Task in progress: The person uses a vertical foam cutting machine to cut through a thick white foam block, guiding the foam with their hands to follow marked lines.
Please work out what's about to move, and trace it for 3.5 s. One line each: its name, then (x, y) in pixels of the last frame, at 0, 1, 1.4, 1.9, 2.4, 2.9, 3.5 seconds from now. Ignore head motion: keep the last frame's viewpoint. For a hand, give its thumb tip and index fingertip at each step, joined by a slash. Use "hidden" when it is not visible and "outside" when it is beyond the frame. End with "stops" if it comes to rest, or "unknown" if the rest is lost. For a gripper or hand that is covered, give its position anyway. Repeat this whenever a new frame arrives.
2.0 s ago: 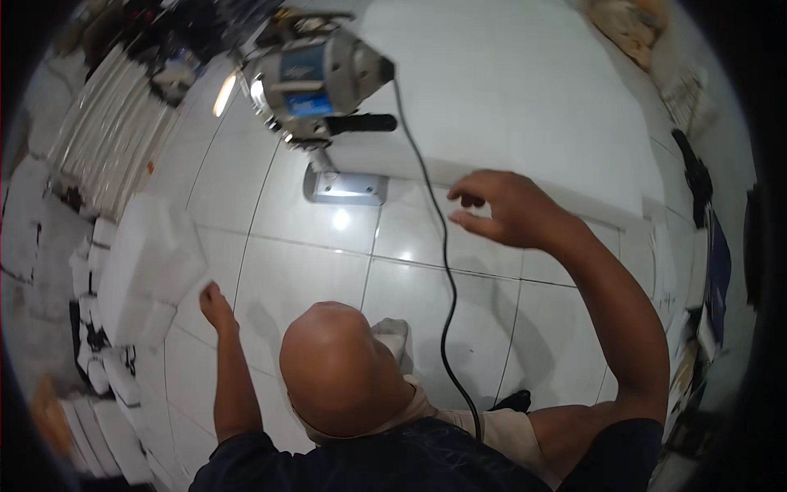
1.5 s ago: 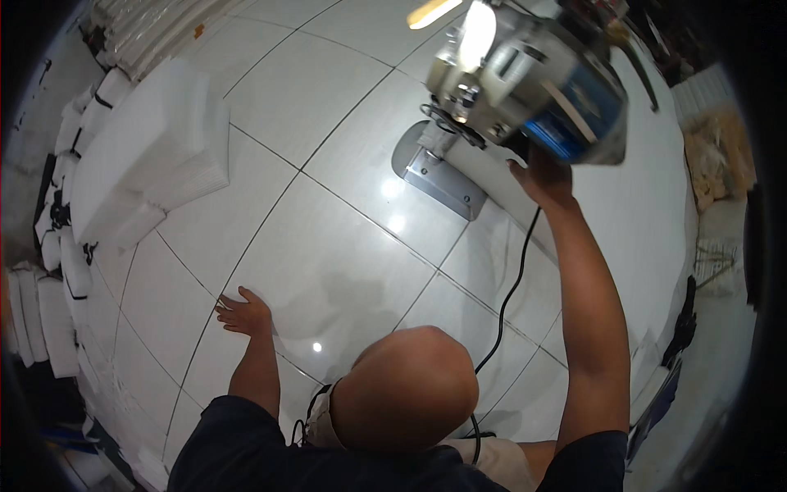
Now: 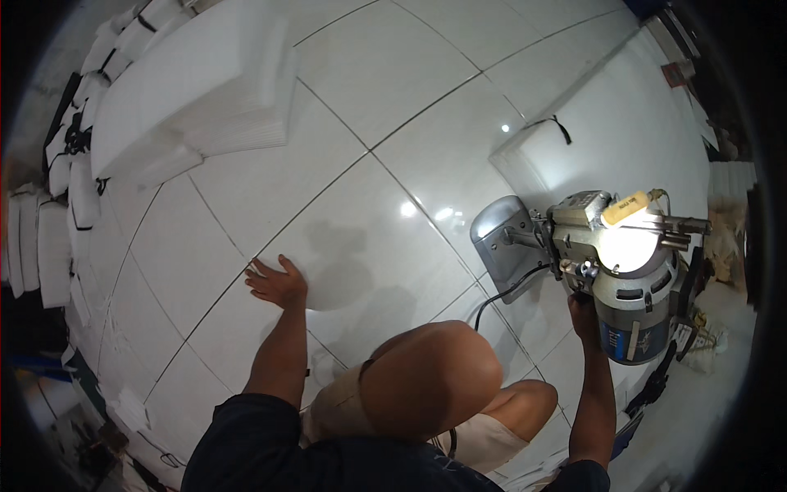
vertical foam cutting machine: (609, 258) (636, 211) (630, 221) (629, 274) (619, 335) (622, 352) (627, 354)
black power cord: (498, 296) (474, 280) (523, 380) (593, 364) (563, 324) stops
left hand: (279, 258)/(250, 261) (489, 298)/(461, 272) (579, 367)/(573, 373) (514, 400)/(506, 383) (557, 91)/(526, 82) (565, 97)/(541, 93) (566, 116)/(550, 127)
right hand: (568, 295)/(574, 292) (593, 236)/(597, 220) (595, 245)/(607, 229) (600, 286)/(610, 275) (582, 352)/(590, 347) (576, 360)/(579, 362) (592, 258)/(570, 273)

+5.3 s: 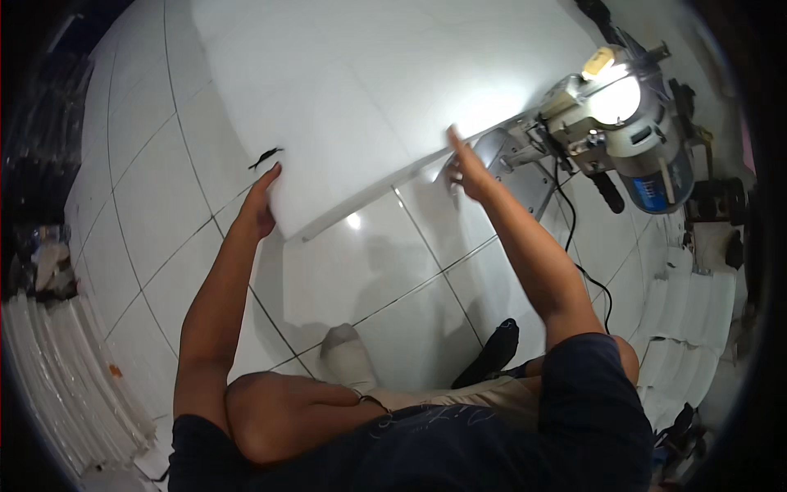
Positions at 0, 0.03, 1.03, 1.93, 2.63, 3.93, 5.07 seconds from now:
vertical foam cutting machine: (615, 129) (615, 129) (615, 129) (615, 129) (624, 160) (641, 164) (637, 186)
left hand: (279, 162)/(295, 172) (276, 163)/(290, 172) (298, 192)/(272, 139) (333, 209)/(304, 145) (295, 161)/(273, 127) (444, 86)/(419, 58) unknown
right hand: (458, 131)/(461, 146) (447, 152)/(458, 157) (549, 296)/(557, 285) (600, 230)/(620, 208) (582, 222)/(585, 208) (583, 226)/(589, 229) (586, 230)/(584, 232)

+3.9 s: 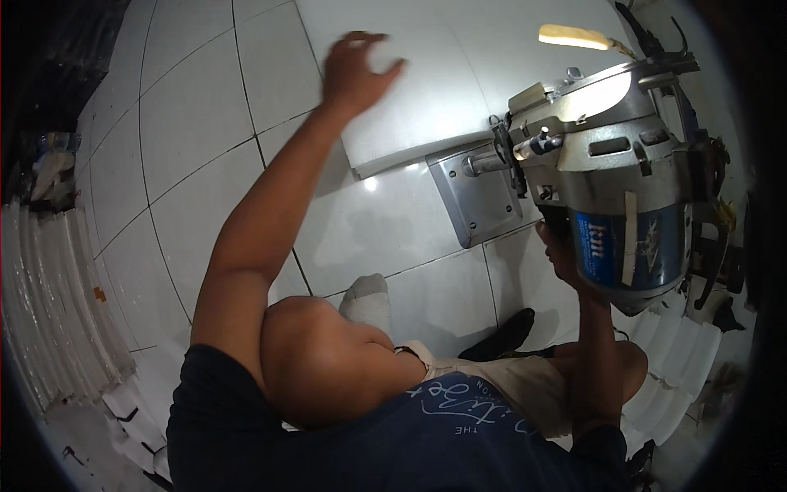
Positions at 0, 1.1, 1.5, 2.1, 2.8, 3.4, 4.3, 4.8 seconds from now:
vertical foam cutting machine: (609, 172) (595, 197) (596, 195) (611, 161) (605, 190) (604, 185) (605, 156) (604, 118)
right hand: (543, 229)/(553, 234) (544, 234)/(547, 236) (542, 236)/(546, 237) (547, 220)/(549, 223) (534, 218)/(541, 220) (530, 203)/(536, 208) (526, 163)/(534, 177) (525, 139)/(535, 157)

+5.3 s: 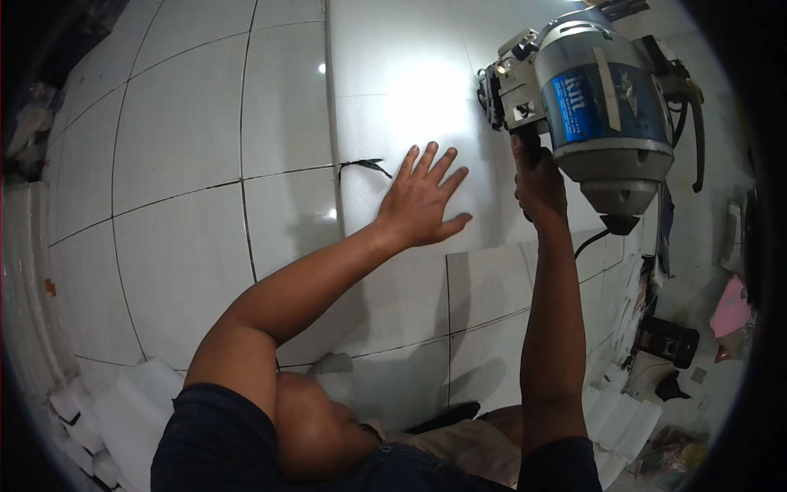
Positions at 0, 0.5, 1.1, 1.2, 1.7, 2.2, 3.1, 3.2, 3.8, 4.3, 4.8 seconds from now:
vertical foam cutting machine: (590, 98) (590, 140) (595, 316) (597, 318) (604, 283) (567, 264) (590, 249) (593, 265) (615, 278) (632, 299) (635, 292)
black power cord: (589, 241) (589, 241) (589, 241) (589, 241) (589, 241) (589, 241) (598, 408) (542, 421) stops
left hand: (466, 214)/(463, 168) (450, 184)/(450, 154) (446, 174)/(449, 151) (439, 170)/(442, 150) (430, 190)/(433, 182) (499, 379)/(500, 365) (528, 447)/(530, 446) (506, 439)/(505, 437) (549, 219)/(551, 192) (550, 248)/(555, 208) (550, 252)/(553, 214)
right hand: (512, 145)/(530, 163) (514, 201)/(529, 188) (519, 351)/(535, 338) (525, 351)/(543, 336) (564, 315)/(575, 297) (555, 301)/(557, 285) (576, 304)/(576, 292) (579, 305)/(580, 294) (589, 319)/(595, 306) (602, 324)/(604, 315) (599, 315)/(599, 311)

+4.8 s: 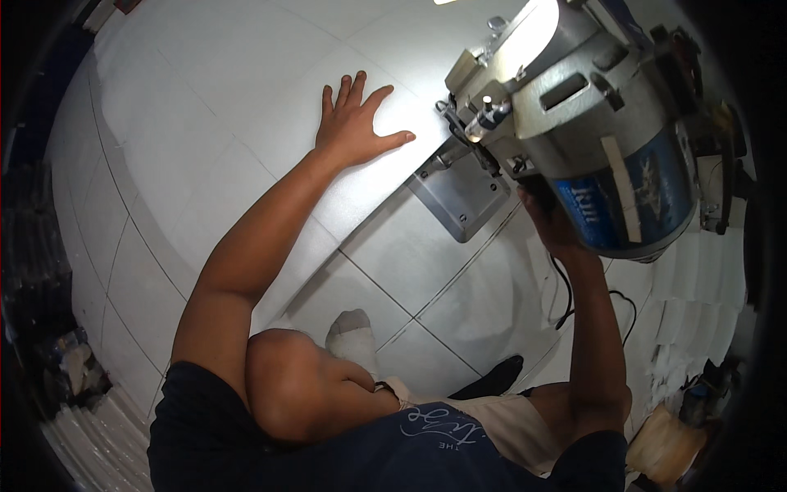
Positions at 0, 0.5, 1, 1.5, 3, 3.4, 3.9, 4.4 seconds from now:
vertical foam cutting machine: (578, 123) (573, 108) (562, 94) (528, 73) (458, 46) (445, 37) (430, 27) (442, 38)
left hand: (409, 141)/(386, 88) (412, 144)/(391, 92) (417, 152)/(395, 100) (405, 142)/(388, 101) (377, 154)/(353, 127) (380, 157)/(355, 130) (384, 164)/(357, 135) (379, 166)/(355, 138)
right hand: (524, 193)/(529, 178) (511, 182)/(527, 163) (504, 169)/(518, 149) (489, 152)/(498, 137) (432, 123)/(458, 112) (421, 117)/(446, 105) (407, 109)/(436, 104) (438, 132)/(448, 113)

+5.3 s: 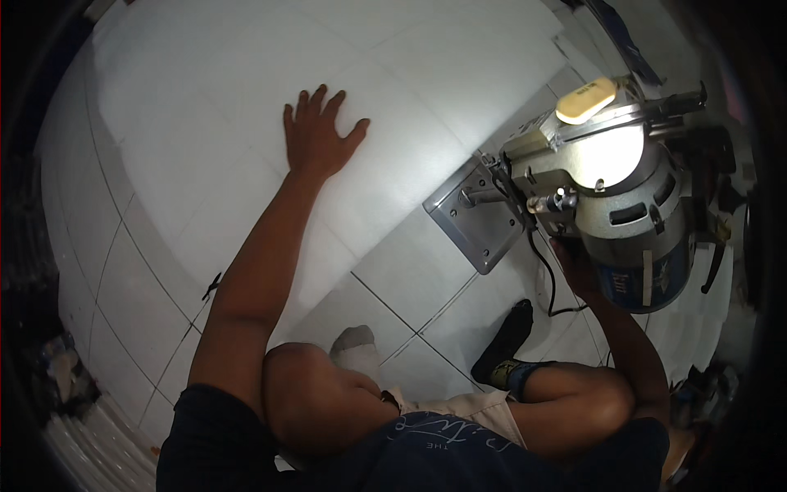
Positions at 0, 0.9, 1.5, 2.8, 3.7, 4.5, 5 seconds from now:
vertical foam cutting machine: (603, 197) (591, 130) (576, 81) (640, 115) (646, 120) (638, 93) (643, 79)
left hand: (363, 124)/(339, 93) (350, 120)/(338, 97) (331, 100)/(314, 77) (497, 53)/(502, 22) (516, 64)/(511, 23) (518, 76)/(509, 34) (518, 69)/(513, 29)
right hand: (552, 245)/(556, 232) (570, 154)/(584, 153) (577, 130)/(579, 124) (614, 156)/(616, 141) (612, 147)/(616, 140) (601, 136)/(605, 132) (604, 117)/(602, 108)

